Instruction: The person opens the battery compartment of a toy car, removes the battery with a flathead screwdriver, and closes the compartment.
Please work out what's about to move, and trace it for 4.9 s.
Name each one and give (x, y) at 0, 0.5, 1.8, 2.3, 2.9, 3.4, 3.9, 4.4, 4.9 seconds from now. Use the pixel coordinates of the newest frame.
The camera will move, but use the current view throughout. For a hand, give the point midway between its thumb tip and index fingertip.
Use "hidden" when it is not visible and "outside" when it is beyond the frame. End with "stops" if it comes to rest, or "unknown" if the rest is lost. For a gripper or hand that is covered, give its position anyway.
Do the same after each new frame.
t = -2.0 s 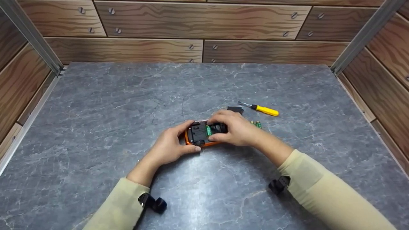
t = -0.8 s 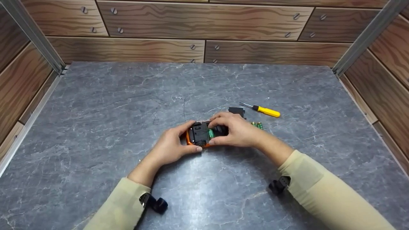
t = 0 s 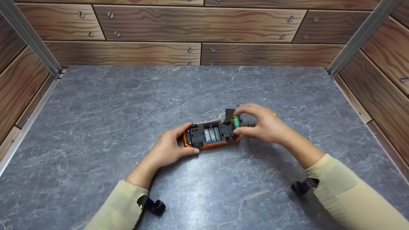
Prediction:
green AA battery: (236, 121) (261, 123) (264, 130) (261, 131) stops
right hand: (239, 127) (263, 128) (266, 134) (266, 128) (250, 121) (245, 123) stops

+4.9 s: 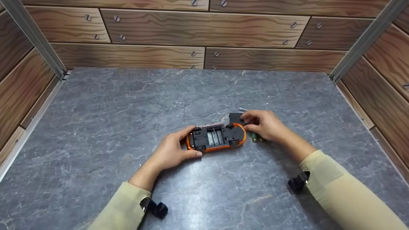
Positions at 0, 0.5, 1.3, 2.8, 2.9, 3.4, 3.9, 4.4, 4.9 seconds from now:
black battery cover: (236, 119) (240, 119) (234, 119) (217, 134) stops
right hand: (247, 126) (252, 125) (248, 125) (231, 139) stops

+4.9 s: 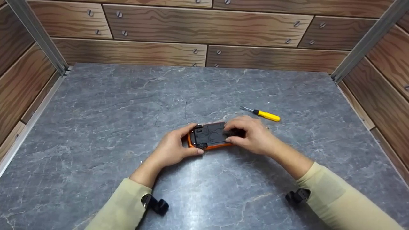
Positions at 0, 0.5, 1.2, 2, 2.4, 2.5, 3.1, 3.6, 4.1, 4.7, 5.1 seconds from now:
orange toy car: (217, 136) (217, 136) (217, 136) (217, 135) (217, 135) (217, 136) (216, 136) (216, 136) (216, 136) (217, 134) (219, 125)
black battery cover: (217, 133) (217, 133) (216, 133) (216, 133) (217, 133) (216, 134) (216, 134) (215, 134) (216, 134) (217, 132) (218, 120)
right hand: (231, 138) (230, 135) (229, 135) (238, 136) (241, 139) (241, 140) (241, 140) (242, 140) (242, 140) (244, 138) (248, 129)

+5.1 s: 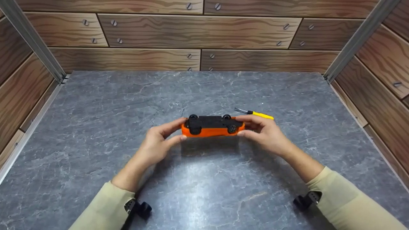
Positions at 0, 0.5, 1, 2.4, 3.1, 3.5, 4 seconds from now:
orange toy car: (213, 127) (214, 116) (215, 112) (210, 115) (209, 121) (208, 125) hidden
black battery cover: (212, 122) (213, 111) hidden hidden hidden hidden hidden
left hand: (193, 130) (192, 119) (194, 115) (191, 115) (192, 124) (192, 128) unknown
right hand: (242, 130) (246, 119) (246, 114) (239, 117) (237, 125) (235, 128) unknown

